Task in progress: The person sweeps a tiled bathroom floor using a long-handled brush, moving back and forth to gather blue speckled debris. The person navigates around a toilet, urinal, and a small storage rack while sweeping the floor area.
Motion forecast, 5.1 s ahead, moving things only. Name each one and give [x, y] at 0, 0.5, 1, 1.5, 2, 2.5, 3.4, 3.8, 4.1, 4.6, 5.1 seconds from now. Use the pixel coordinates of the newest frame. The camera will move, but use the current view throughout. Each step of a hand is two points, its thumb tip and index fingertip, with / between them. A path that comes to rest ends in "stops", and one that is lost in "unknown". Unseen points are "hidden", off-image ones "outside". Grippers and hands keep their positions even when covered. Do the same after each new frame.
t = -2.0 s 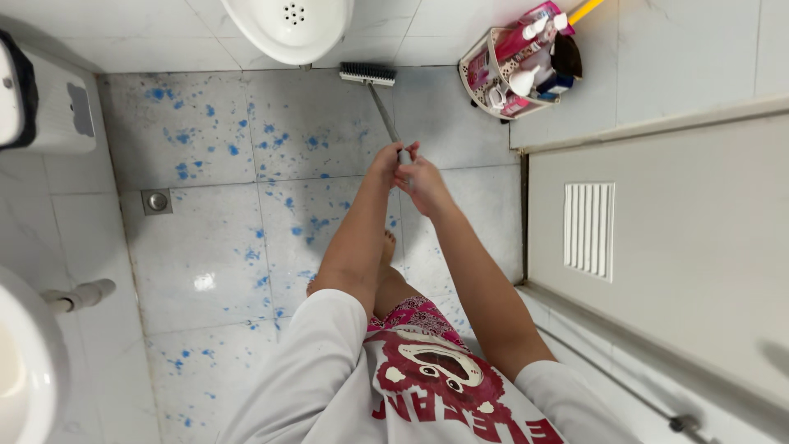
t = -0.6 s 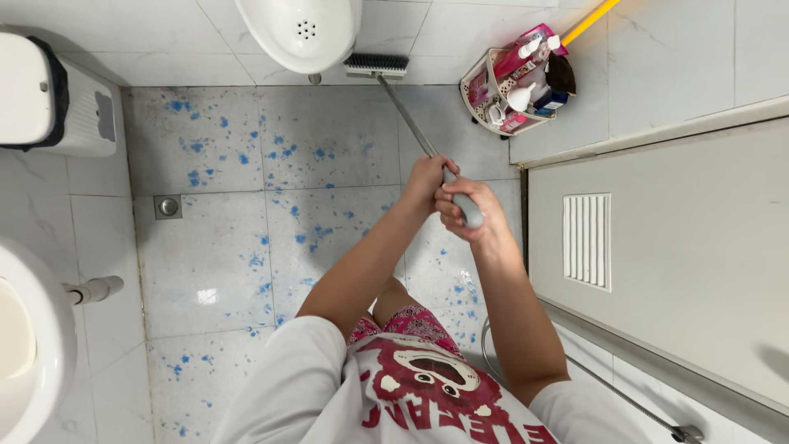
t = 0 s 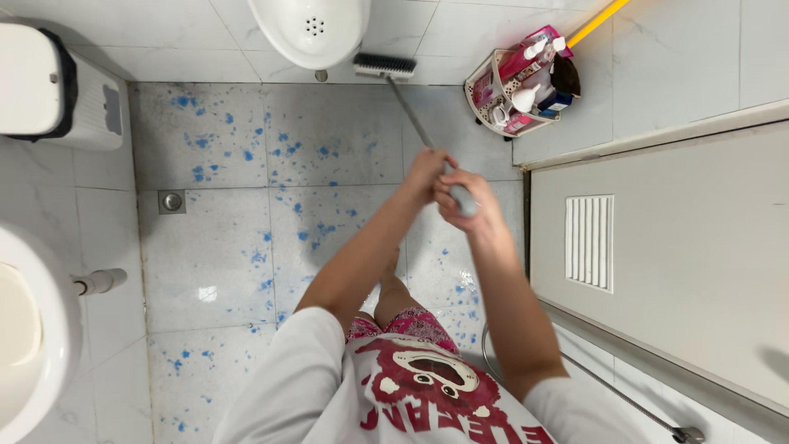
long-handled gray floor brush: [414, 121] [366, 116] [376, 107] [364, 111] [370, 111] [369, 116] [342, 116] [273, 101] [241, 96] [182, 88] [163, 94]
left hand: [444, 152]/[449, 159] [389, 135]/[395, 139] [414, 135]/[418, 137] [412, 135]/[413, 138] [418, 136]/[412, 134] [396, 132]/[400, 133] [373, 145]/[375, 145] [316, 123]/[318, 123] [293, 115]/[295, 116] [253, 106]/[254, 106] [225, 104]/[233, 107]
right hand: [448, 172]/[448, 168] [385, 148]/[389, 149] [416, 145]/[418, 152] [426, 147]/[431, 155] [431, 153]/[436, 163] [403, 142]/[396, 132] [378, 163]/[378, 162] [317, 134]/[318, 135] [292, 127]/[291, 125] [249, 120]/[253, 123] [215, 114]/[210, 109]

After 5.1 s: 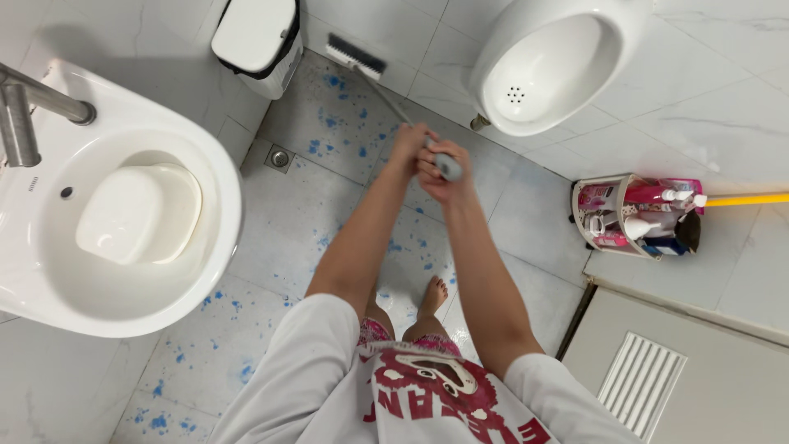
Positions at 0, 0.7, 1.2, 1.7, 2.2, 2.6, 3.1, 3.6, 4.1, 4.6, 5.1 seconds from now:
long-handled gray floor brush: [391, 104] [423, 131] [431, 151] [466, 193] [502, 222] [508, 235] [514, 253] [532, 240] [552, 230] [563, 234] [551, 245]
left hand: [423, 129]/[426, 133] [453, 153]/[459, 161] [447, 187]/[449, 194] [461, 211]/[469, 219] [491, 234]/[491, 226] [517, 284]/[517, 278] [530, 304]/[516, 303] [541, 294]/[527, 292] [550, 279]/[535, 276] [552, 276]/[545, 274] [551, 283]/[539, 287]
right hand: [432, 143]/[429, 137] [459, 168]/[455, 157] [440, 208]/[440, 211] [459, 235]/[464, 231] [517, 253]/[513, 257] [526, 285]/[517, 295] [525, 308]/[515, 311] [541, 297]/[532, 298] [552, 282]/[544, 283] [559, 281]/[552, 286] [551, 293]/[543, 299]

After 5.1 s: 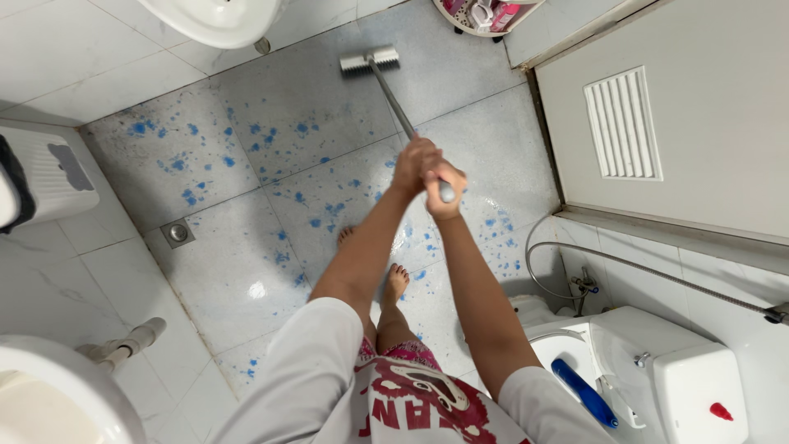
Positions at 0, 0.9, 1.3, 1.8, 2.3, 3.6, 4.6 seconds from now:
long-handled gray floor brush: [399, 113] [435, 139] [460, 178] [479, 198] [499, 191] [512, 161] [455, 156]
left hand: [442, 144]/[436, 157] [464, 182]/[458, 184] [482, 215]/[479, 219] [495, 228]/[484, 237] [513, 222]/[503, 230] [522, 206]/[514, 208] [491, 194]/[486, 187]
right hand: [428, 167]/[428, 178] [464, 199]/[462, 207] [490, 235]/[486, 244] [503, 256]/[500, 266] [525, 246]/[520, 253] [534, 213]/[527, 223] [502, 191]/[494, 205]

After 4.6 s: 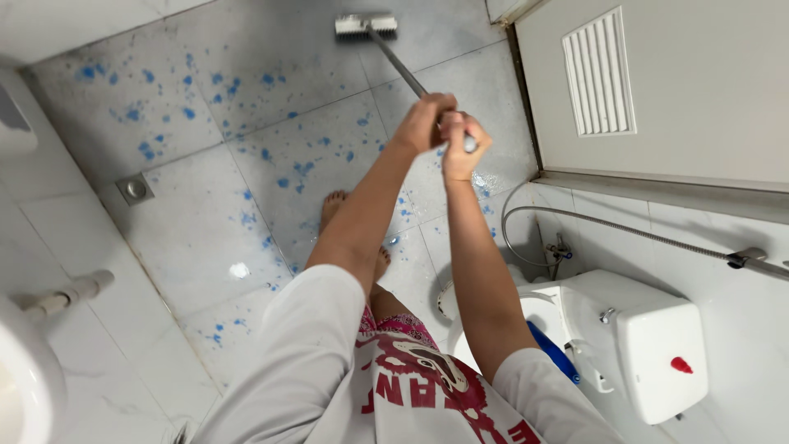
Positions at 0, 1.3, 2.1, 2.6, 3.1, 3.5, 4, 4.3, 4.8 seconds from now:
long-handled gray floor brush: [409, 78] [324, 122] [325, 168] [273, 146] [239, 148] [194, 93] [221, 146] [194, 120] [154, 70]
left hand: [450, 126]/[444, 118] [379, 156]/[364, 159] [386, 184]/[373, 189] [344, 172]/[329, 178] [322, 187]/[306, 189] [271, 137]/[261, 137] [301, 176]/[288, 180] [283, 169]/[266, 170] [242, 119]/[233, 121]
right hand: [457, 115]/[450, 132] [359, 170]/[361, 180] [369, 199]/[369, 208] [318, 193]/[322, 204] [288, 191]/[300, 207] [225, 144]/[232, 157] [245, 184]/[254, 202] [224, 178]/[237, 194] [178, 121]/[192, 138]

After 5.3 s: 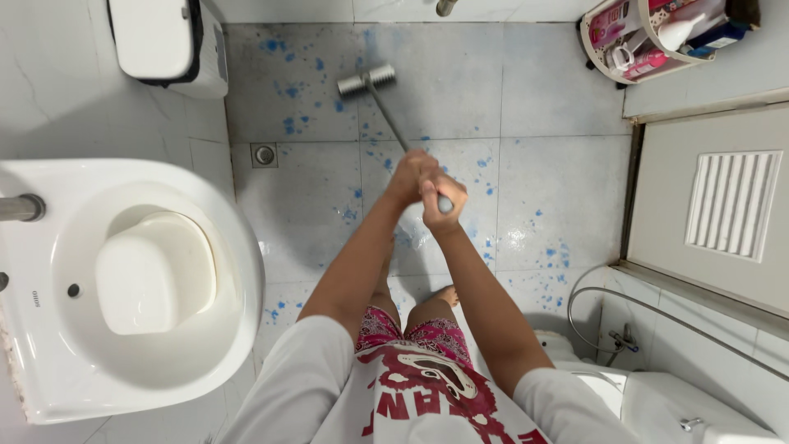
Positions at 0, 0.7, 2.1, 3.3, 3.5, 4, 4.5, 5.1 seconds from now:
long-handled gray floor brush: [396, 130] [420, 118] [444, 84] [429, 77] [468, 73] [495, 83] [439, 85] [602, 77]
left hand: [443, 176]/[429, 182] [451, 162]/[445, 160] [469, 140]/[466, 140] [462, 116]/[449, 124] [490, 118]/[478, 122] [506, 140]/[500, 140] [474, 127]/[470, 129] [588, 133]/[585, 135]
right hand: [429, 180]/[428, 195] [444, 161]/[450, 178] [466, 145]/[466, 154] [457, 127]/[456, 140] [476, 125]/[479, 138] [507, 143]/[506, 155] [480, 137]/[479, 151] [596, 138]/[597, 148]

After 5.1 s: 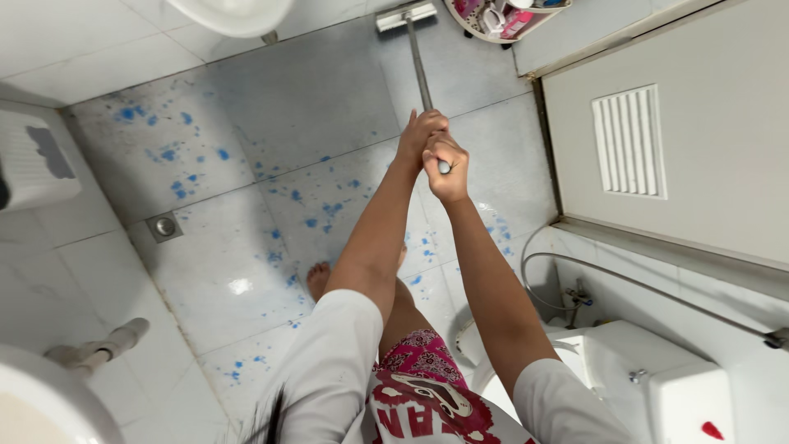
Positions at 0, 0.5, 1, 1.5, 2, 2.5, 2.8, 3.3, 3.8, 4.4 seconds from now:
long-handled gray floor brush: [422, 78] [389, 90] [354, 154] [340, 149] [322, 125] [334, 163] [314, 136] [341, 145] [393, 149] [399, 124]
left hand: [441, 132]/[438, 135] [434, 125]/[428, 132] [404, 159]/[393, 179] [402, 155]/[396, 175] [380, 155]/[369, 162] [392, 173]/[378, 187] [376, 163]/[367, 166] [403, 161]/[399, 165] [446, 167]/[434, 171] [441, 151]/[435, 163]
right hand: [428, 150]/[434, 161] [429, 146]/[433, 160] [400, 195]/[405, 208] [391, 195]/[396, 209] [374, 181]/[380, 192] [380, 206]/[384, 218] [368, 187]/[373, 199] [395, 194]/[398, 206] [442, 182]/[441, 200] [435, 176]/[436, 191]

